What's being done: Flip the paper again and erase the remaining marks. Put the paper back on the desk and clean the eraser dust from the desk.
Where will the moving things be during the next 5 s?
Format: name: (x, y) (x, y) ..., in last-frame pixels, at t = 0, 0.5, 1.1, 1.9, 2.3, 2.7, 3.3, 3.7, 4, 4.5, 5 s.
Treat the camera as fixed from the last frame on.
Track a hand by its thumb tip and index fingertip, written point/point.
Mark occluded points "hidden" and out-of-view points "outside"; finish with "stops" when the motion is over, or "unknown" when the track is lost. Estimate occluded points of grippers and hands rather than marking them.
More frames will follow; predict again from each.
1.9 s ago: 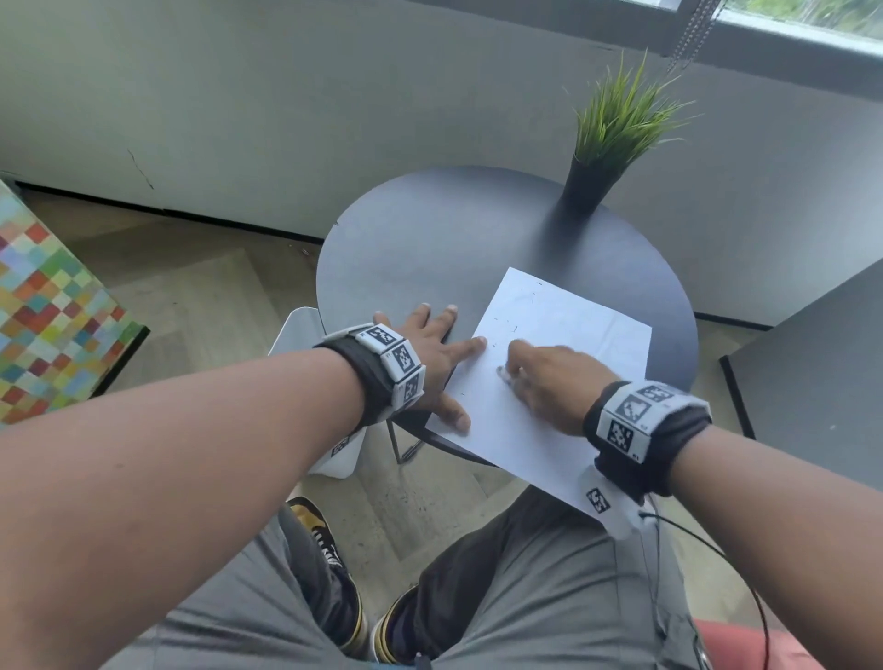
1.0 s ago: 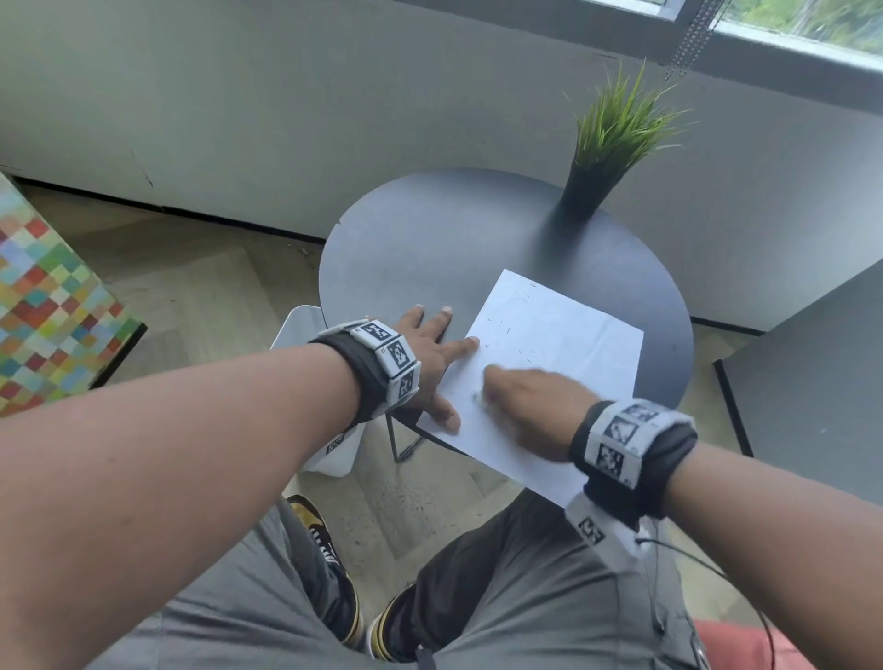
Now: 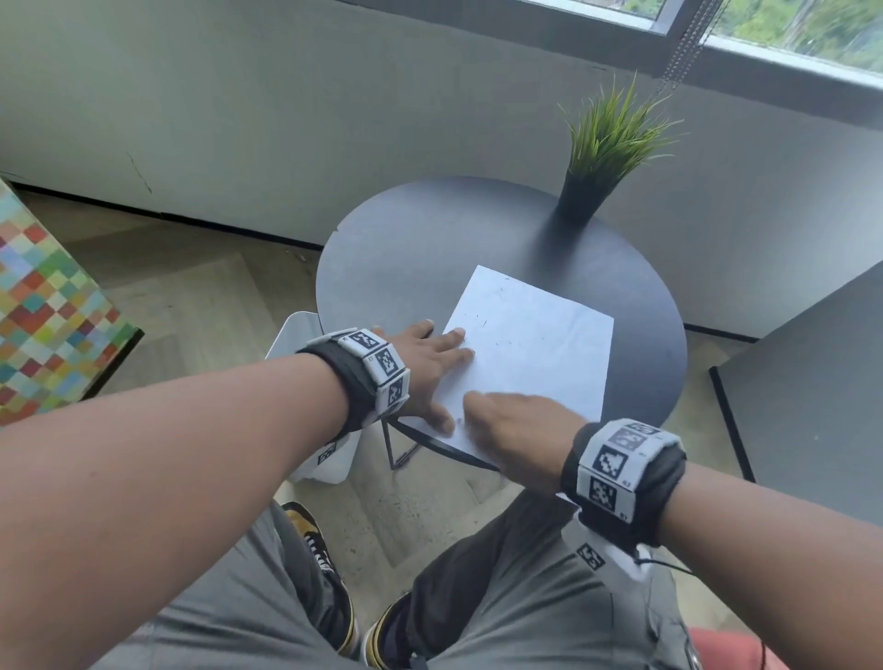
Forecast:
white sheet of paper: (509, 373) (514, 384) (512, 381) (504, 363) (499, 365) (499, 372) (485, 400) (487, 395) (488, 394) (483, 395) (492, 406)
small white eraser: (511, 374) (518, 370) (501, 401) (507, 386) (536, 383) (541, 364) (548, 338) (567, 337) (581, 337) (603, 337) (642, 371)
left hand: (454, 431)/(467, 354) (446, 430)/(475, 351) (442, 430)/(471, 348) (471, 426)/(461, 352) (464, 428)/(476, 345) (456, 434)/(481, 356) (503, 381)/(490, 333) (506, 399)/(505, 315) (502, 399)/(507, 316) (491, 396)/(498, 317) (422, 346)/(408, 312)
right hand: (477, 425)/(488, 427) (519, 367)/(535, 372) (506, 401)/(525, 403) (508, 387)/(518, 390) (532, 380)/(550, 388) (494, 439)/(510, 439) (543, 339)/(556, 337) (518, 369)/(512, 368) (506, 386)/(500, 375) (596, 340)/(607, 345) (556, 410)/(558, 408)

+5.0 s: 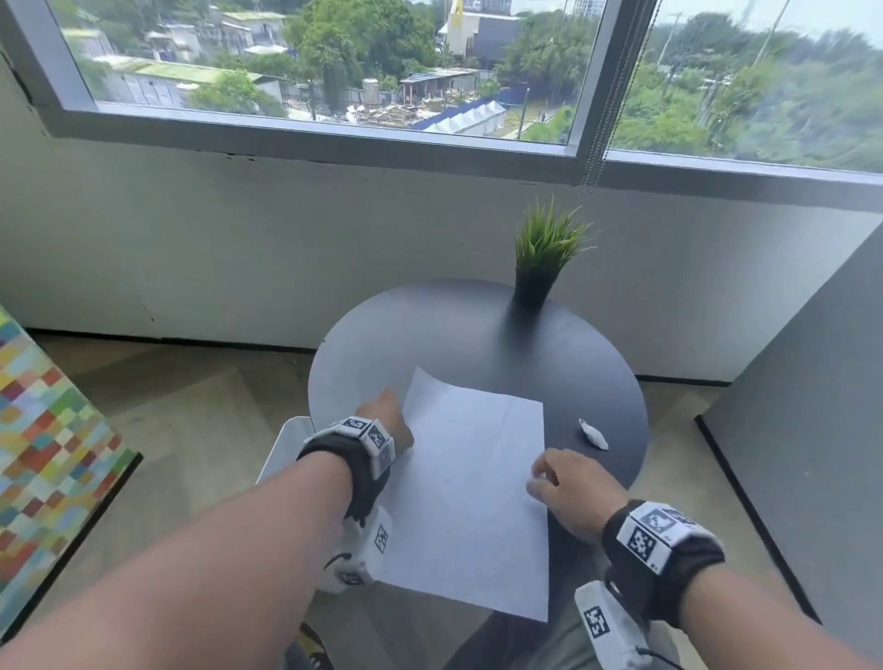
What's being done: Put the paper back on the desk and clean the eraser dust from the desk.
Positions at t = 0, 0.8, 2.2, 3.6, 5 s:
white sheet of paper: (469, 486) (492, 327) (460, 332) stops
small white eraser: (593, 435) (593, 435) (570, 389) (506, 332) (506, 332)
left hand: (406, 438)/(391, 408) (397, 298)/(384, 302) (425, 376)/(423, 354) (462, 468)/(449, 424) (477, 474)/(461, 443)
right hand: (531, 483)/(534, 480) (566, 338)/(574, 343) (567, 391)/(562, 383) (477, 474)/(486, 432) (478, 496)/(500, 440)

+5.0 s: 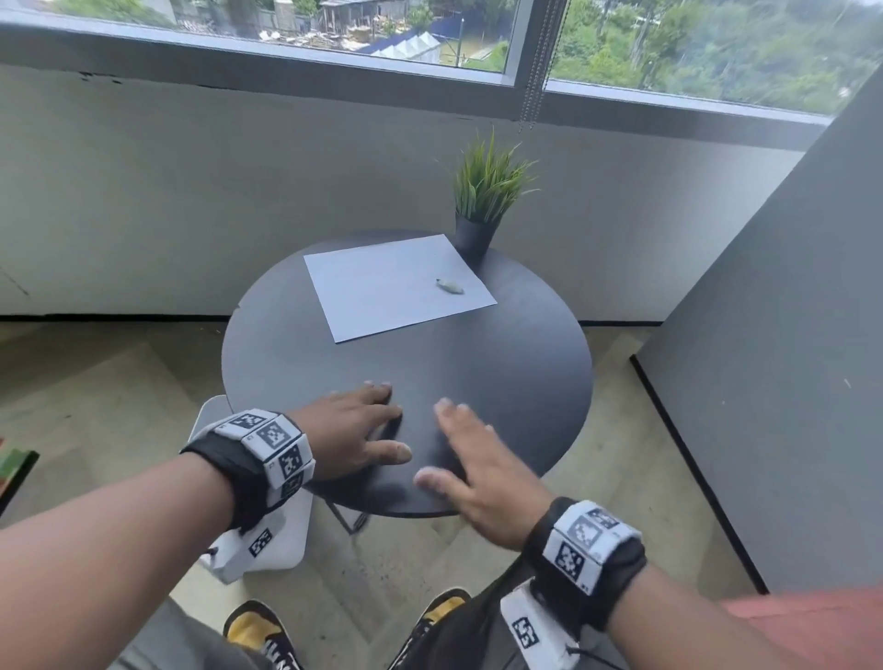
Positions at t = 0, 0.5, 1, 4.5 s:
left hand: (418, 449)/(403, 411) (385, 427)/(376, 384) (389, 428)/(386, 407) (177, 504)/(178, 520)
right hand: (422, 471)/(445, 405) (422, 431)/(451, 381) (429, 411)/(459, 376) unknown

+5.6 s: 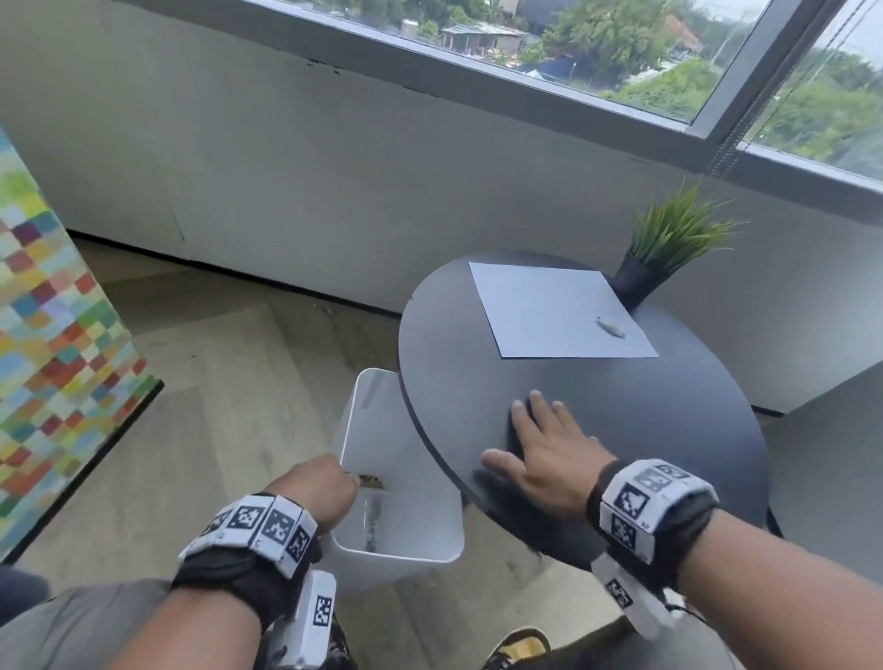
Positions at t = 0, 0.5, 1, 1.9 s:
right hand: (488, 458)/(513, 408) (404, 477)/(402, 402) (537, 438)/(564, 392) (632, 486)/(619, 471)

